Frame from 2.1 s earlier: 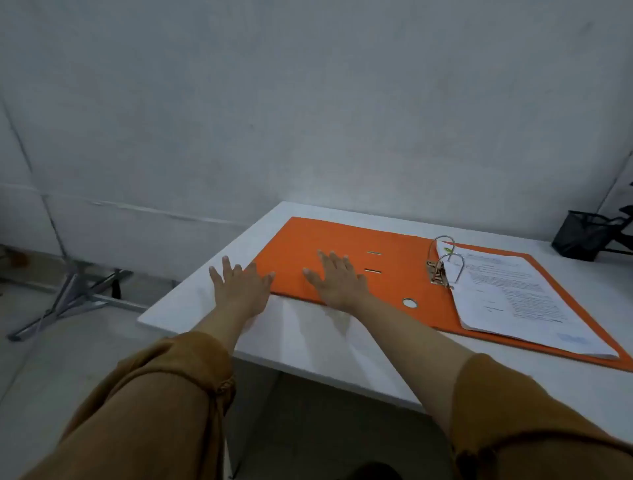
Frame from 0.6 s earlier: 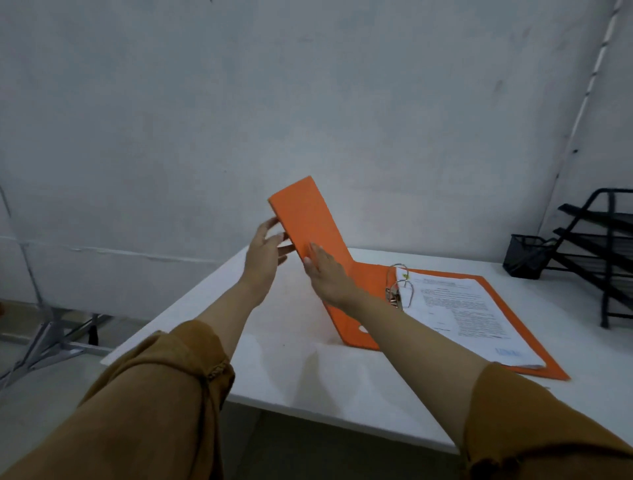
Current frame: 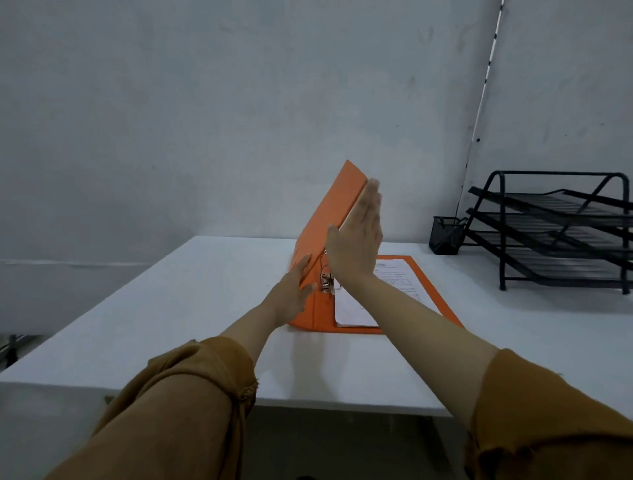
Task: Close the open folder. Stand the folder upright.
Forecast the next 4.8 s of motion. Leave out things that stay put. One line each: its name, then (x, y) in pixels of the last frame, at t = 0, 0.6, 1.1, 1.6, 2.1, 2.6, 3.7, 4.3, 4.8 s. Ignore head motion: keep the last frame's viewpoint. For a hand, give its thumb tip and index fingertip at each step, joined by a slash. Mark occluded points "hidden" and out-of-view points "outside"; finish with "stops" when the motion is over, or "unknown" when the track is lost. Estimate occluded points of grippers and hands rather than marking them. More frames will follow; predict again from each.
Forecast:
orange lever arch folder: (351, 272) (387, 286) (380, 286) (380, 285) (355, 287) (363, 285) (360, 283) (337, 252) (355, 243)
left hand: (317, 281)/(309, 250) (337, 291)/(340, 283) (330, 284)/(331, 270) (305, 279)/(331, 270) (327, 271)/(353, 278) (326, 282)/(347, 272) (315, 280)/(301, 260) (320, 198)/(320, 167) (379, 164)/(394, 139)
right hand: (340, 221)/(374, 181) (345, 289)/(354, 265) (346, 291)/(360, 282) (308, 294)/(333, 280) (364, 315)/(349, 287) (429, 285)/(410, 279) (375, 314)/(365, 269) (347, 272)/(360, 234) (355, 256)/(373, 234)

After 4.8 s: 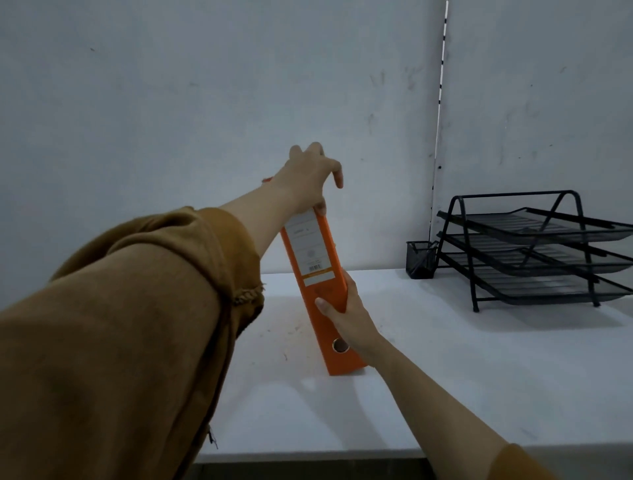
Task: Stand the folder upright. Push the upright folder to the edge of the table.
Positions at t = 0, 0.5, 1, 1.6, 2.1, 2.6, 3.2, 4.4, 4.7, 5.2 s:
orange lever arch folder: (318, 277) (342, 271) (361, 265) (349, 262) (333, 263) (280, 265) (159, 273) (130, 251) (134, 243) (140, 238)
left hand: (325, 203)/(338, 179) (357, 206)/(356, 150) (361, 249)/(339, 224) (338, 271)/(327, 253) (319, 275)/(310, 256) (264, 279)/(258, 261) (139, 291)/(133, 272) (119, 282)/(111, 267) (126, 284)/(118, 273) (130, 279)/(122, 268)
right hand: (314, 292)/(334, 267) (333, 293)/(353, 273) (349, 294)/(366, 279) (342, 295)/(358, 277) (329, 295)/(348, 278) (275, 299)/(299, 281) (153, 309)/(186, 287) (123, 287)/(152, 270) (129, 280)/(155, 265) (135, 275)/(160, 260)

